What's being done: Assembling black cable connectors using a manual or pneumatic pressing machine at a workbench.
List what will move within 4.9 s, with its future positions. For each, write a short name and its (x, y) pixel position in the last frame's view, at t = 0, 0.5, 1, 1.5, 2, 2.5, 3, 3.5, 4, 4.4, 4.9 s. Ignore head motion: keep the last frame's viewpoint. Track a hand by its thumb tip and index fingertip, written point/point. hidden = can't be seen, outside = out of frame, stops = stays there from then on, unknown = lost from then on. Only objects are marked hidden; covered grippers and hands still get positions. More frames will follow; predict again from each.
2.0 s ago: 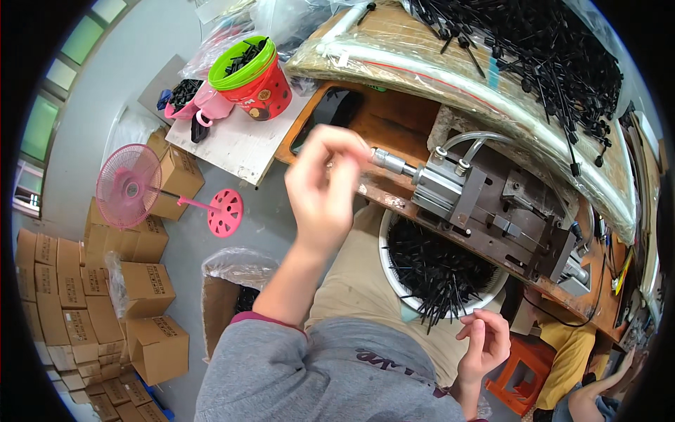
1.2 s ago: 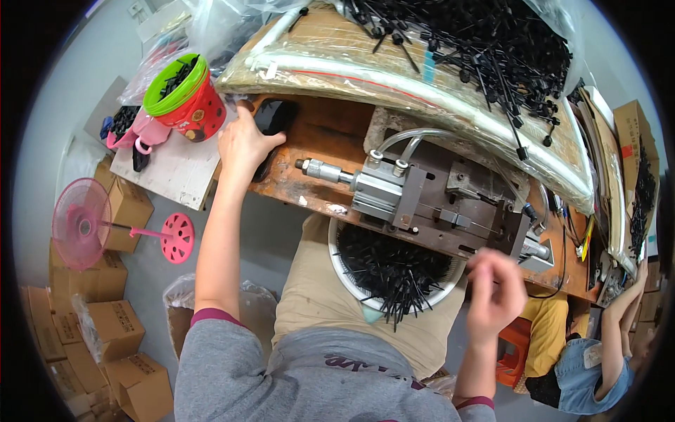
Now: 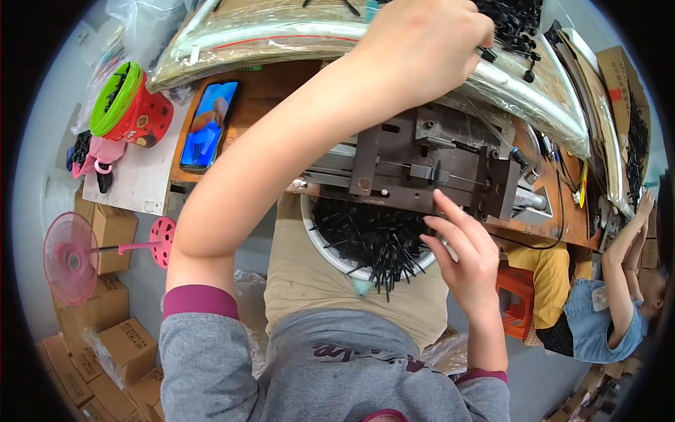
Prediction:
black cable connector: (436, 185) (431, 171) (425, 182) hidden hidden hidden hidden hidden hidden hidden hidden
black cable connector: hidden hidden hidden (427, 169) (435, 165) (427, 155) hidden hidden hidden hidden hidden
left hand: (475, 47)/(478, 43) (486, 37)/(482, 34) (494, 43)/(493, 15) (417, 238)/(422, 217) (419, 226)/(424, 210) (410, 218)/(418, 203) (343, 246)/(349, 232) (272, 146)/(281, 137) (279, 139)/(289, 126) (262, 140)/(277, 122) (251, 137)/(268, 117)
right hand: (430, 237)/(435, 223) (425, 224)/(430, 211) (450, 172)/(463, 152) (468, 30)/(480, 14) (492, 28)/(511, 31) (457, 35)/(467, 26) (372, 170)/(407, 151) (378, 201)/(369, 177) (438, 348)/(438, 343) outside outside/(369, 421)

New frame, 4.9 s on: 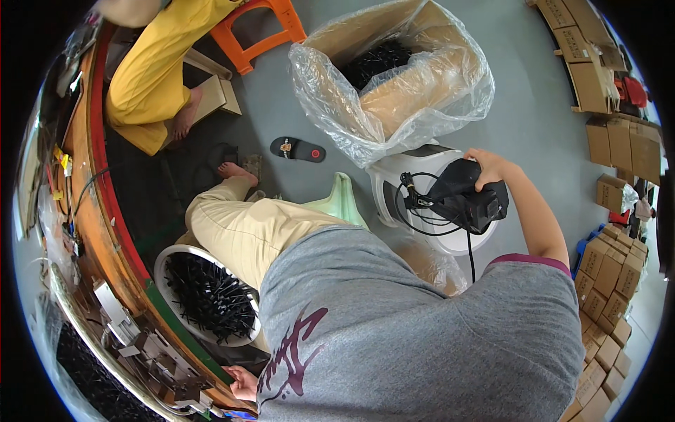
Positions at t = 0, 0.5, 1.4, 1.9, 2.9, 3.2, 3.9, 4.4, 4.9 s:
bunch of black cable connectors: hidden hidden hidden hidden (89, 373) (143, 403) (164, 373) (158, 372) (161, 378)
left hand: (235, 381)/(221, 372) (234, 378)/(221, 368) (245, 376)/(228, 367) (253, 368)/(245, 366) (218, 391)/(196, 409) (179, 407)/(167, 419) (192, 367)/(180, 371) (188, 359)/(178, 361) (192, 379)/(179, 388)
right hand: (480, 191)/(467, 159) (474, 171)/(461, 158) (407, 110)/(392, 100) (118, 336)/(113, 340) (92, 381)/(89, 373) (150, 410)/(147, 400) (176, 377)/(172, 373) (147, 373)/(152, 367) (152, 377)/(160, 376)

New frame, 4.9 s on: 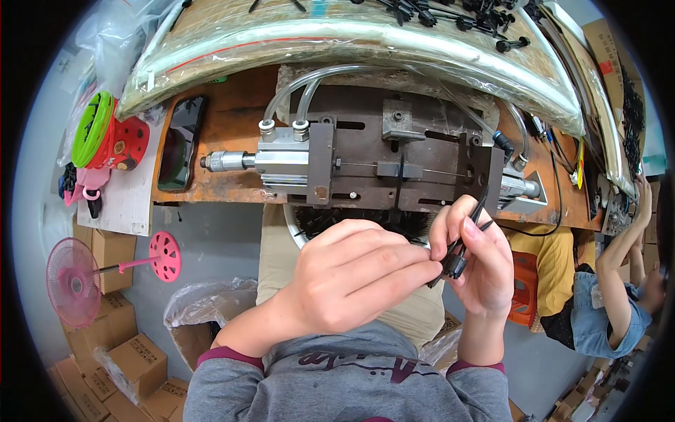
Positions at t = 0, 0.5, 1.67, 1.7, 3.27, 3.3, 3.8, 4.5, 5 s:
black cable connector: hidden hidden hidden hidden (397, 165) (397, 163) (411, 212) (292, 249) (60, 155)
left hand: (408, 283)/(425, 268) (378, 252)/(395, 230) (406, 260)/(414, 236) (402, 252)/(408, 227) (388, 234)/(393, 217) (389, 232)/(394, 214) (397, 268)/(400, 244) (299, 289)/(280, 275) (76, 171)/(63, 169)
right hand: (468, 219)/(454, 232) (459, 227)/(453, 222) (453, 237)/(455, 229) (460, 240)/(461, 224) outside outside (397, 294)/(401, 270) unknown

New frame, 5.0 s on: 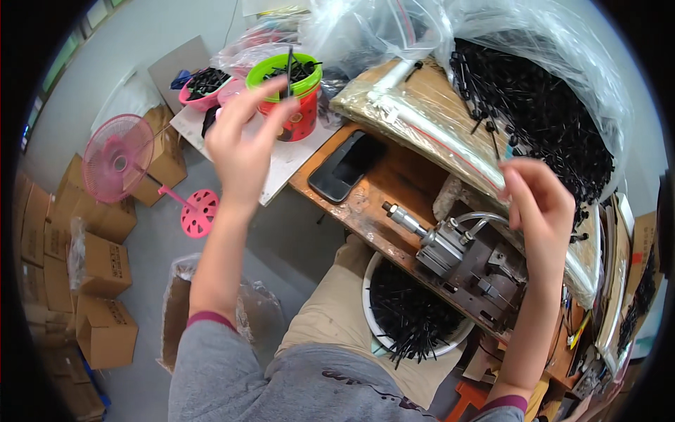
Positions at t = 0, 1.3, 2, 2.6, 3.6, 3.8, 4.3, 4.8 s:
bunch of black cable connectors: hidden (584, 211) (563, 284) (539, 329) (507, 347) (517, 343) (499, 348) (489, 354)
black cable connector: hidden hidden (528, 276) (493, 285) (490, 293) (490, 293) hidden hidden
black cable connector: hidden hidden hidden hidden hidden (491, 337) (491, 280) (480, 302)
left hand: (292, 107)/(280, 89) (432, 320)/(467, 294) (500, 309)/(528, 287) (461, 319)/(470, 310) (469, 353)/(492, 338) (457, 360)/(478, 344) (461, 319)/(471, 307) (468, 343)/(486, 329)
right hand: (511, 174)/(503, 169) (576, 212)/(578, 206) (562, 279)/(556, 267) (551, 331)/(542, 323) (510, 345)/(496, 341) (531, 337)/(518, 330) (492, 349)/(486, 343) (483, 350)/(481, 340)

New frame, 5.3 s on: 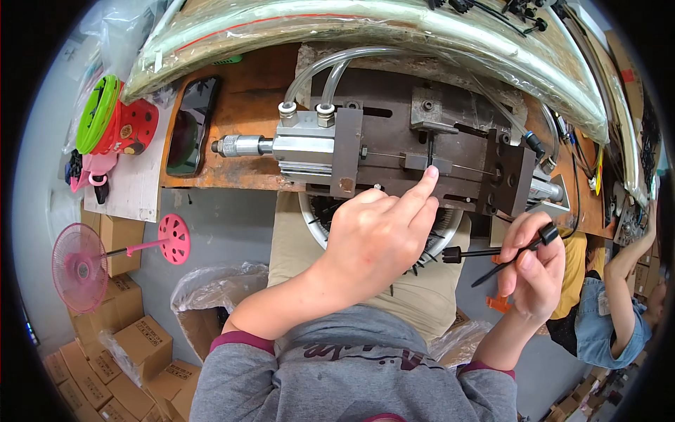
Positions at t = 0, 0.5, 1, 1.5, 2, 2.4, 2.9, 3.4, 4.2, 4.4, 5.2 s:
bunch of black cable connectors: (506, 253) (547, 218) hidden hidden hidden hidden hidden hidden hidden hidden hidden
black cable connector: (431, 154) (427, 192) hidden hidden hidden hidden hidden hidden hidden hidden hidden
black cable connector: hidden (449, 238) (432, 153) hidden hidden hidden hidden hidden hidden hidden hidden
black cable connector: hidden hidden (532, 235) (441, 176) (430, 167) (432, 188) hidden hidden hidden hidden hidden
left hand: (419, 225)/(427, 203) (431, 291)/(440, 263) (423, 226)/(424, 204) (400, 285)/(408, 264) (396, 273)/(396, 251) (296, 186)/(288, 175) (308, 187)/(303, 174) (308, 187)/(301, 171) (312, 180)/(300, 154) (311, 181)/(296, 154) (320, 235)/(314, 206)
right hand: (525, 255)/(519, 239) (568, 216)/(557, 200) (530, 282)/(537, 220) (438, 234)/(442, 217) (430, 219)/(431, 199) (409, 276)/(420, 244) (397, 223)/(404, 184) (406, 248)/(414, 224) (366, 279)/(366, 276) (386, 280)/(382, 274) outside

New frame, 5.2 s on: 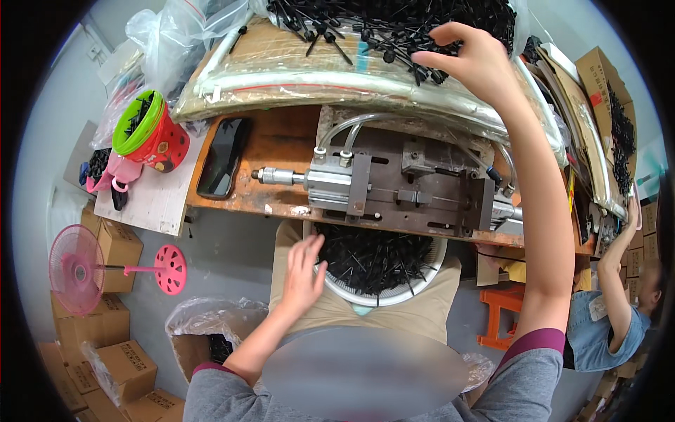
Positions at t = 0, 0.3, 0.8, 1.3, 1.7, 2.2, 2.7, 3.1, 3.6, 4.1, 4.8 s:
bunch of black cable connectors: hidden hidden hidden hidden (435, 56) (510, 13) (517, 102) (519, 198) (500, 241) (453, 253) (476, 259)
black cable connector: hidden hidden hidden hidden hidden hidden (454, 123) (424, 219) (417, 191) hidden hidden
black cable connector: hidden hidden hidden hidden hidden hidden hidden hidden hidden (403, 243) (418, 195)
left hand: (324, 265)/(321, 238) (349, 290)/(357, 266) (362, 292)/(375, 275) (364, 301)/(378, 281) (370, 304)/(385, 286) (389, 287)/(406, 270) (442, 164)/(453, 110) (408, 259)/(420, 241) (405, 246)/(411, 231) (430, 287)/(436, 236) (402, 247)/(409, 231)
right hand: (420, 58)/(437, 34) (427, 73)/(432, 59) (418, 67)/(443, 59) (437, 50)/(447, 49) (429, 73)/(448, 62) (495, 20)/(491, 20) (493, 112)/(484, 97) (494, 194)/(504, 180) (479, 228)/(493, 218) (439, 261)/(447, 241) (463, 241)/(471, 231)

